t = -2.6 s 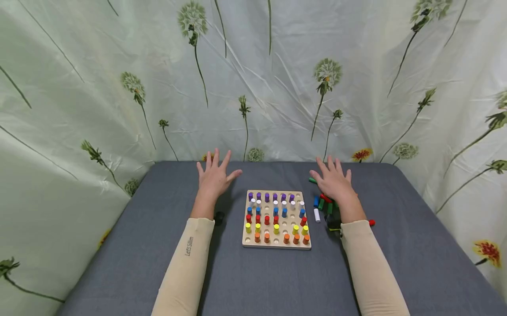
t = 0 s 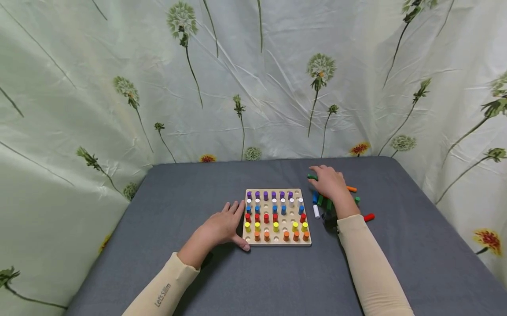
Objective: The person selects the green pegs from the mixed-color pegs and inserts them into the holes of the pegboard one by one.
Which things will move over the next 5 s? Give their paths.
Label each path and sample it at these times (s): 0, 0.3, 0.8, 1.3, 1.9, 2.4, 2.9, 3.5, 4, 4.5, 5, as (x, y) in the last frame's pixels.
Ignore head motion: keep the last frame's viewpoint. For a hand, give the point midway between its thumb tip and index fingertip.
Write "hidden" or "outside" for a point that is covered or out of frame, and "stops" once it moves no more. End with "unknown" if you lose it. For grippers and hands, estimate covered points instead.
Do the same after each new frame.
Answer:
green peg: (311, 176) (311, 177) (311, 178) (310, 181) (308, 182) (305, 175) (287, 172) (257, 177) (250, 187) stops
right hand: (308, 175) (309, 179) (310, 183) (311, 186) (306, 182) (304, 178) (285, 175) (255, 180) (248, 189) stops

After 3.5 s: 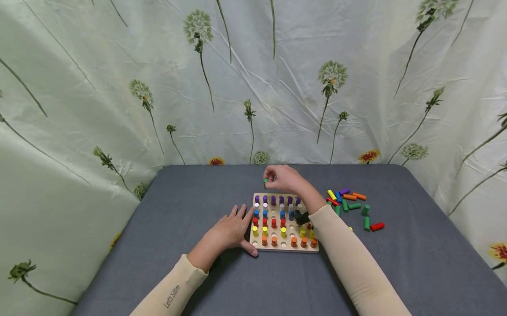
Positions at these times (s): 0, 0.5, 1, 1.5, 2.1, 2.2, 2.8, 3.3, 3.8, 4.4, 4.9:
green peg: (266, 181) (259, 191) stops
green peg: (365, 210) (365, 210) (365, 210) (365, 210) (365, 210) (365, 210) (365, 210) (365, 210) (365, 209) (364, 209) (358, 198)
right hand: (264, 184) (257, 192) (256, 192) (256, 192) (293, 173) (309, 173) (366, 193) (370, 207) (366, 211) (364, 210) (356, 199)

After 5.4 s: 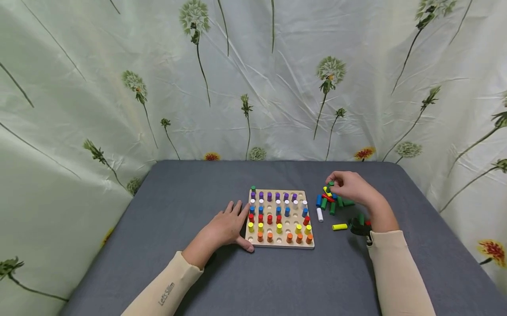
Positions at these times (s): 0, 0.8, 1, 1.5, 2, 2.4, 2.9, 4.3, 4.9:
green peg: (330, 186) (298, 176) (289, 176) (270, 181) (263, 186) stops
right hand: (328, 188) (297, 178) (286, 178) (267, 182) (259, 188) (258, 190) (259, 192) (287, 180) (313, 186)

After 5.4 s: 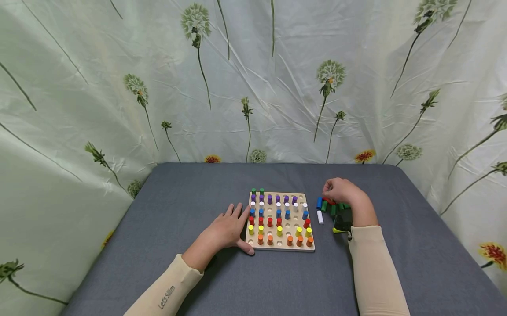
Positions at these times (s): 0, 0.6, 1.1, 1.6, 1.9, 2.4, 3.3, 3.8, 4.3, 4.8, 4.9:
green peg: (325, 206) (325, 206) (322, 208) (321, 207) (320, 205) (317, 189) (296, 180) (280, 179) (273, 183) (270, 187) (270, 188)
right hand: (323, 197) (325, 204) (322, 205) (320, 207) (319, 205) (315, 195) (293, 184) (276, 183) (269, 188) (266, 191) (265, 191)

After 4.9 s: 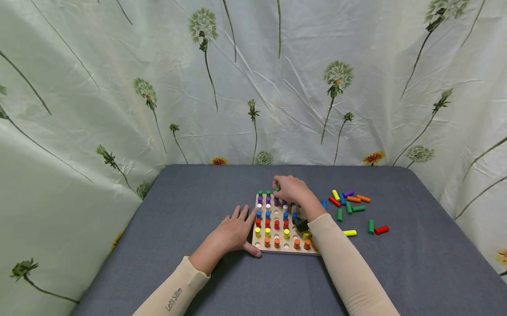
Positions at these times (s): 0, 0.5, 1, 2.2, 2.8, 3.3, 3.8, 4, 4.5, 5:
right hand: (272, 193) (273, 196) (273, 195) (335, 186) (343, 200) (339, 210) (336, 213) stops

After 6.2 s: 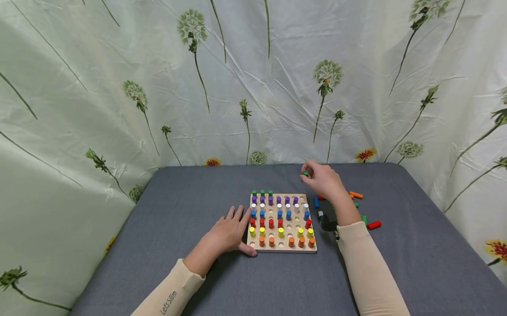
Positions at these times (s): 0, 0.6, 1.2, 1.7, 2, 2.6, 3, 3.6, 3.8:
green peg: (307, 174) (293, 179) (286, 184) (283, 187) (281, 189) (279, 191) stops
right hand: (301, 177) (288, 183) (281, 189) (277, 194) stops

